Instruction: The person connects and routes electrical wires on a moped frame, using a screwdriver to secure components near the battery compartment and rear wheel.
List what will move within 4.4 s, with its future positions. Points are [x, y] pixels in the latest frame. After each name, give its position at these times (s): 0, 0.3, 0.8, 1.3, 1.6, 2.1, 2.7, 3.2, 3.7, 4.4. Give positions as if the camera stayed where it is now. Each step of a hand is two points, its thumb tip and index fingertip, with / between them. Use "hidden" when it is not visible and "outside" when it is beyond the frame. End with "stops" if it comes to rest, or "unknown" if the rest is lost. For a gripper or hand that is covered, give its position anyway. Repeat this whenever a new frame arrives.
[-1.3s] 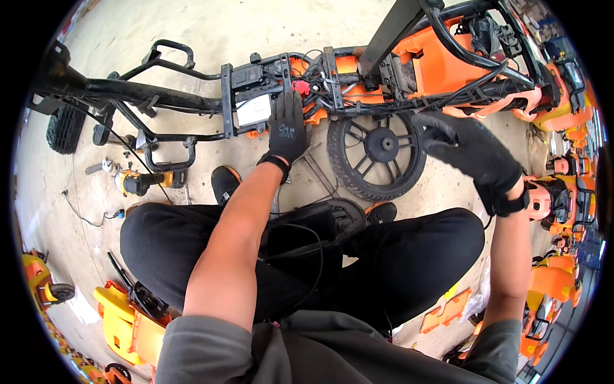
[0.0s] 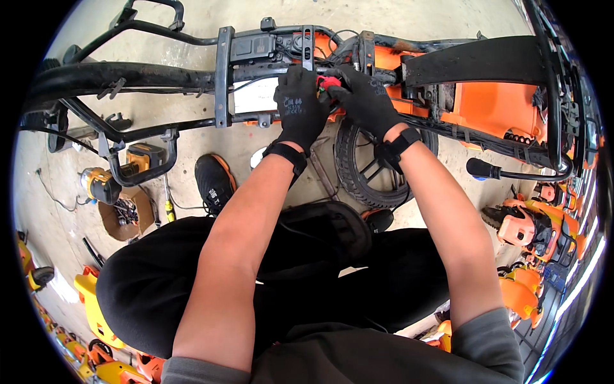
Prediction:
left hand: [326, 90]/[316, 78] [324, 93]/[318, 74] [319, 86]/[324, 71] [320, 81]/[319, 67] [312, 82]/[316, 69] [316, 88]/[320, 72] [325, 89]/[325, 72] [322, 91]/[325, 69] [328, 85]/[323, 65] [324, 78]/[318, 66]
right hand: [329, 86]/[333, 71] [335, 83]/[338, 77] [334, 83]/[341, 67] [339, 83]/[334, 67] [339, 84]/[335, 71] [337, 86]/[335, 75] [339, 94]/[343, 77] [339, 117]/[346, 98] [332, 143]/[334, 133] [335, 257]/[331, 230]

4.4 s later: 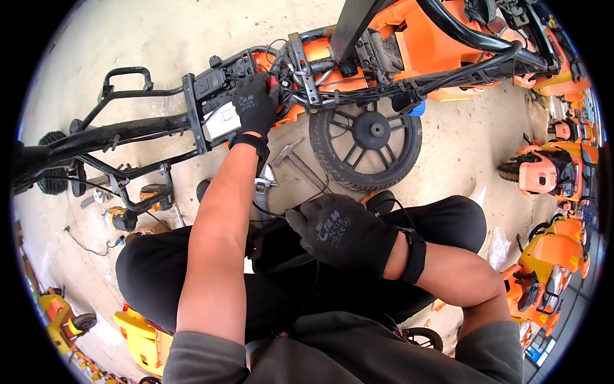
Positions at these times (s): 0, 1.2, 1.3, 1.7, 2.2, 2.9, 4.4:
left hand: [276, 88]/[268, 80] [271, 70]/[269, 72] [275, 70]/[270, 73] [278, 67]/[263, 70] [269, 68]/[262, 75] [267, 92]/[262, 86] [269, 90]/[263, 83]

